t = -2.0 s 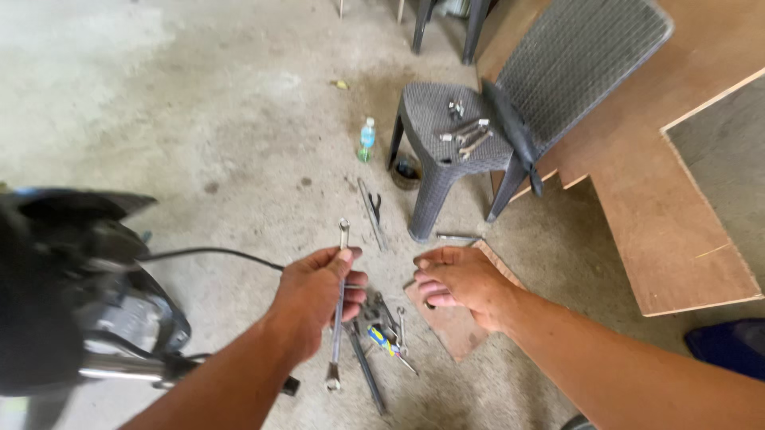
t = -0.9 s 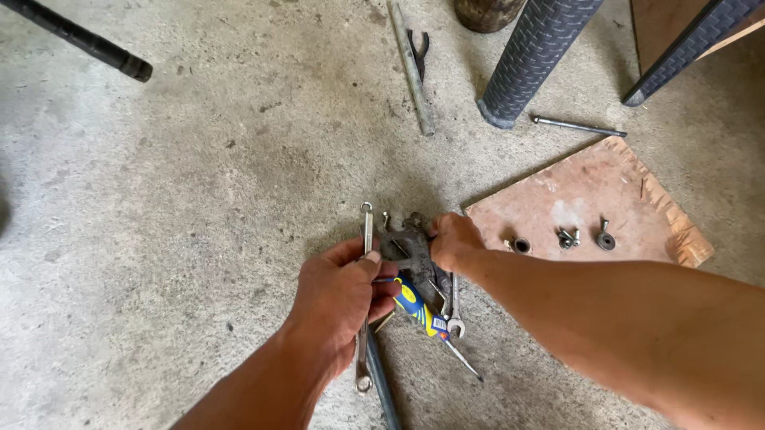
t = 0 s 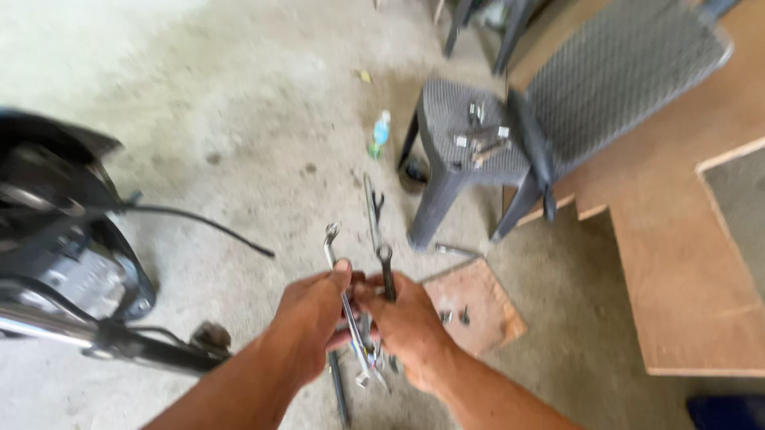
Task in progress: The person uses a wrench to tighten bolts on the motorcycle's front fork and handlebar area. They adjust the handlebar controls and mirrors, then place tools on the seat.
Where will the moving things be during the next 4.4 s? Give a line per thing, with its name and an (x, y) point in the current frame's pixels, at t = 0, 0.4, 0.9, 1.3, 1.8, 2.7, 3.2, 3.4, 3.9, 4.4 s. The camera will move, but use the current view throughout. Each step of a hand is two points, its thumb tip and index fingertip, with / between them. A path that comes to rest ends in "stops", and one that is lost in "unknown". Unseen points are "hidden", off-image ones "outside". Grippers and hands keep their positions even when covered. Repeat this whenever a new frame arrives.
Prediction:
shiny silver double ring wrench: (347, 305) (339, 297) (382, 310) (425, 337) outside outside hidden hidden outside outside
dark combination wrench: (390, 291) (361, 294) (405, 316) (457, 341) outside hidden hidden hidden outside outside
left hand: (345, 267)/(363, 283) (304, 258)/(320, 282) (270, 282)/(294, 300) (281, 301)/(299, 313) (495, 364)/(481, 373) outside outside unknown
right hand: (358, 286)/(362, 296) (317, 297)/(322, 300) (368, 290)/(366, 298) (419, 327)/(413, 322) outside unknown

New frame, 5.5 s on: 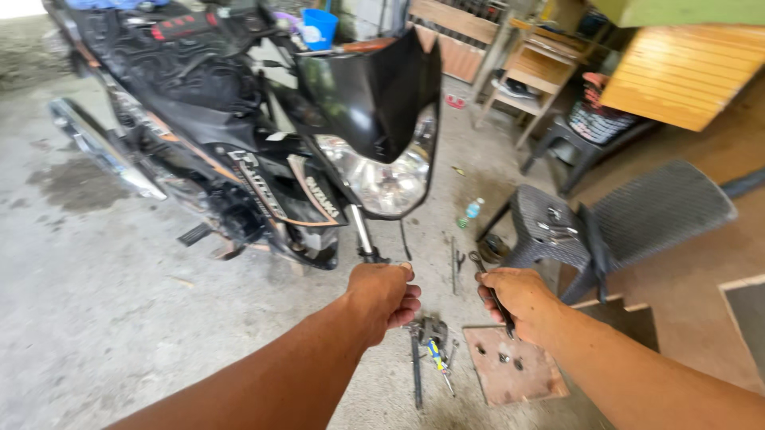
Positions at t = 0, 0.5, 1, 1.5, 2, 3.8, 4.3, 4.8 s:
dark combination wrench: (498, 305) (459, 271) (461, 272) (450, 269) (451, 265) (480, 280) (477, 291) (459, 293)
motorcycle steering assembly (handlebar, headlight and fork): (365, 167) (365, 167) (365, 167) (392, 178) (392, 183) hidden (409, 165) (400, 179)
left hand: (408, 267)/(412, 276) (288, 172)/(297, 187) (132, 46)/(149, 57) (177, 16)/(187, 22) (154, 25)/(161, 32) unknown
right hand: (482, 277)/(479, 279) (442, 260)/(443, 261) (446, 262)/(444, 265) (437, 256)/(436, 259) (434, 247)/(434, 250) (470, 269)/(468, 266) (467, 276)/(465, 275) (457, 290)/(452, 287)

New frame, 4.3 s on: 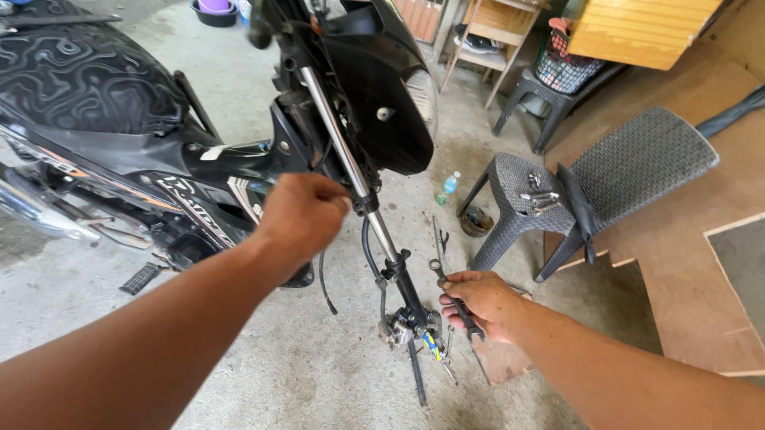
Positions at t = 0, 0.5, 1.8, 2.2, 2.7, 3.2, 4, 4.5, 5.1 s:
dark combination wrench: (458, 302) (438, 301) (425, 290) (457, 320) (486, 341) (503, 334) (526, 378) (534, 386) (530, 374)
motorcycle steering assembly (handlebar, headlight and fork): (356, 179) (353, 185) (359, 195) stops
left hand: (342, 206)/(343, 199) (370, 198)/(356, 210) (373, 203)/(361, 212) (371, 206)/(357, 215) stops
right hand: (445, 288)/(442, 285) (436, 299)/(431, 294) (419, 294)/(420, 290) (451, 325)/(453, 325) (480, 341)/(479, 341) (506, 332)/(495, 324) (530, 380)/(522, 372) (539, 390)/(531, 382) (535, 374)/(529, 370)

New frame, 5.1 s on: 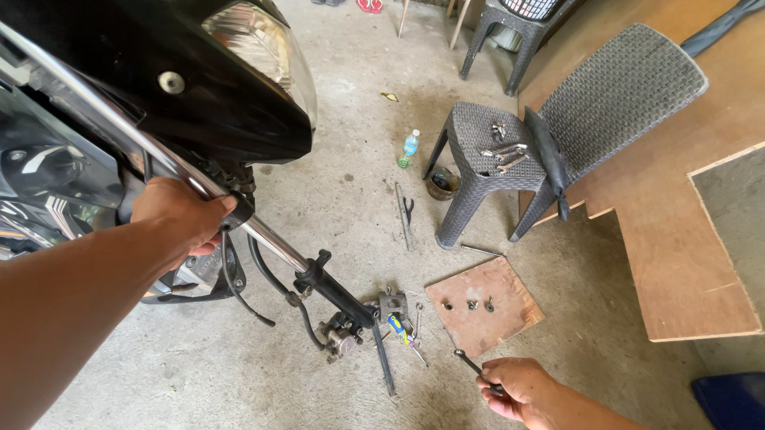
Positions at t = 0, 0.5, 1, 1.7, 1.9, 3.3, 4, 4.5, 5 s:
dark combination wrench: (482, 374) (465, 368) (461, 372) (455, 370) (454, 369) (450, 364) (293, 249) (294, 254) (355, 293)
left hand: (234, 206)/(216, 223) (239, 208)/(221, 222) (244, 202)/(224, 216) (244, 201)/(221, 217) (244, 201)/(220, 217) (244, 204)/(223, 220) (254, 215)/(245, 238) (298, 237)/(303, 249) (365, 288)/(367, 293)
right hand: (486, 374)/(481, 367) (473, 373)/(468, 364) (466, 374)/(461, 365) (461, 372)/(456, 366) (460, 371)/(457, 365) (454, 363)/(449, 360) (296, 256)/(298, 245) (304, 274)/(300, 265) (385, 328)/(382, 327)

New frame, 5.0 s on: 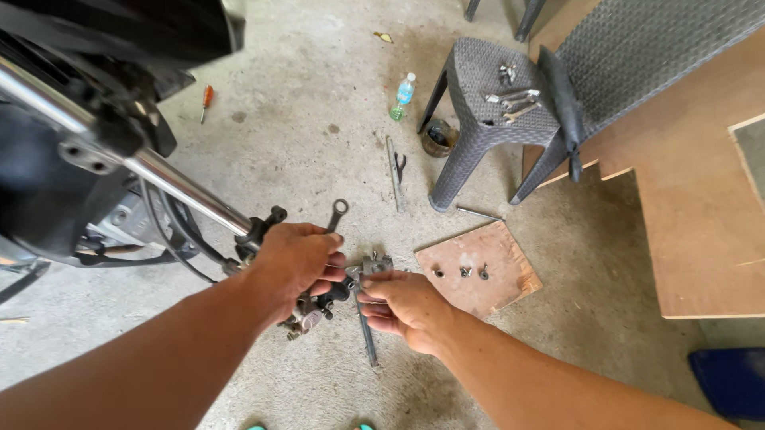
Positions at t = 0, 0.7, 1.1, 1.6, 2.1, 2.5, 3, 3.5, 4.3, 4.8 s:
dark combination wrench: (325, 242) (410, 284) (396, 292) (392, 294) (417, 269) (353, 225) (215, 273) (224, 273) (251, 271) (246, 265)
long dull steel ring wrench: hidden hidden hidden (412, 265) (433, 260) (412, 237) (305, 234) (289, 204) (270, 173) (279, 168)
left hand: (337, 237)/(342, 243) (416, 285)/(420, 287) (402, 296)/(404, 299) (399, 294)/(401, 300) (430, 270)/(435, 282) (378, 212)/(383, 218) (238, 226)/(255, 228) (237, 231)/(250, 233) (250, 233)/(259, 231) (252, 230)/(261, 227)
right hand: (364, 286)/(361, 284) (403, 269)/(403, 273) (398, 249)/(401, 244) (418, 272)/(419, 266) (436, 265)/(431, 271) (439, 269)/(425, 276) (349, 235)/(350, 242) (331, 175)/(341, 169) (261, 104)/(277, 107) (274, 103)/(295, 118)

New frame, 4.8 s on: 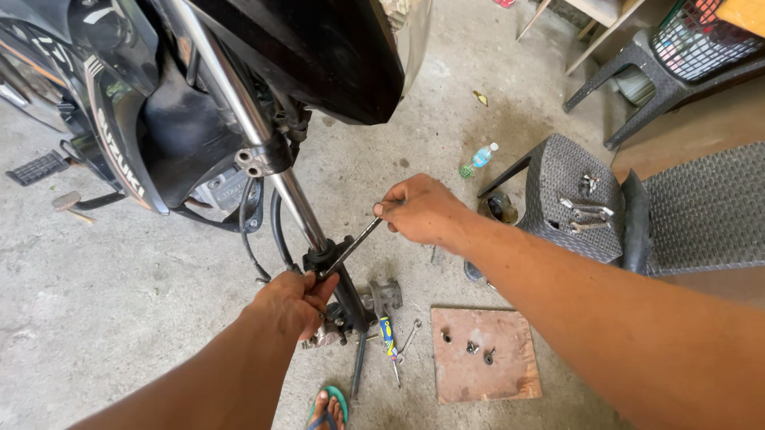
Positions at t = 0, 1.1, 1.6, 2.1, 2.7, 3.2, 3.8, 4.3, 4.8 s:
dark combination wrench: (293, 301) (297, 295) (300, 294) (258, 220) (245, 221) (258, 224) (263, 253) (273, 260) (272, 265)
long dull steel ring wrench: (354, 245) (357, 248) (355, 242) (357, 240) (313, 235) (338, 266) (364, 341) (363, 338) (358, 337)
motorcycle steering assembly (handlebar, headlight and fork): (258, 131) (258, 131) (258, 131) (258, 131) (279, 136) (282, 139) (273, 137) stops
left hand: (309, 274)/(317, 276) (313, 276)/(326, 276) (312, 274)/(325, 277) (305, 227)/(283, 218) (307, 208)/(296, 204) (306, 226)/(291, 214) (292, 263)/(291, 256) (301, 269)/(297, 268) (299, 270)/(299, 267)
right hand: (376, 209)/(385, 222) (371, 198)/(380, 221) (367, 198)/(376, 211) (373, 200)/(377, 210) (295, 201)/(309, 211) (321, 240)/(332, 249) (317, 276)/(319, 291) (314, 283)/(319, 288) (316, 276)/(324, 287)

